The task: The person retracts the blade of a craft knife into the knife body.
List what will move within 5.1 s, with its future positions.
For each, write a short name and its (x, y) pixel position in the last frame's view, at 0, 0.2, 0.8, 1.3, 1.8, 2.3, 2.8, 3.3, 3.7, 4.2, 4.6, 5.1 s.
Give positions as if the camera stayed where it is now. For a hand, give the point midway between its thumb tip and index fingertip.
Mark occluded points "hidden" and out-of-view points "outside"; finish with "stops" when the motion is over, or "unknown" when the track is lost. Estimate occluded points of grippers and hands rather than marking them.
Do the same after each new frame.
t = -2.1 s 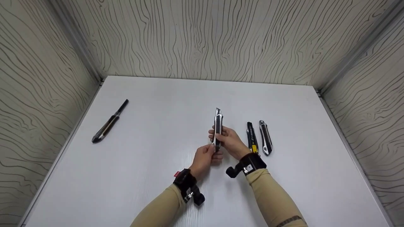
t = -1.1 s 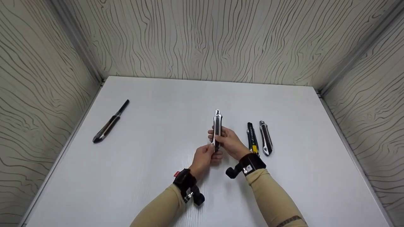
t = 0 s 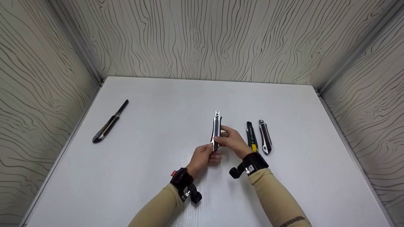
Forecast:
silver and black craft knife: (217, 131) (219, 132) (233, 133) (241, 134) (238, 137) (237, 138) (237, 138) (238, 139) (238, 139) (238, 136) stops
left hand: (221, 152) (223, 153) (237, 157) (244, 158) (236, 160) (233, 160) (232, 160) (229, 156) (220, 147) (185, 135) (148, 130) (115, 133)
right hand: (221, 138) (223, 139) (237, 141) (244, 142) (242, 145) (241, 145) (243, 148) (246, 143) (241, 139) (218, 139) (196, 142) (187, 145)

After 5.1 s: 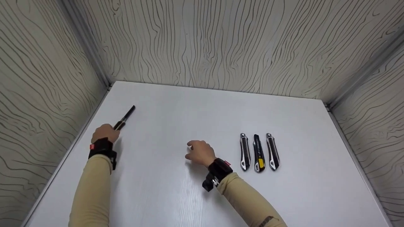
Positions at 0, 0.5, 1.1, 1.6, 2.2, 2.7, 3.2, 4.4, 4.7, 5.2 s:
silver and black craft knife: (117, 128) (115, 130) (119, 130) (132, 128) (169, 124) (203, 133) (216, 140) (223, 147) stops
left hand: (120, 139) (114, 147) (119, 147) (132, 144) (169, 142) (201, 151) (215, 158) (228, 170) stops
right hand: (192, 156) (191, 156) (194, 155) (197, 157) (205, 156) (217, 145) (222, 141) (228, 141) stops

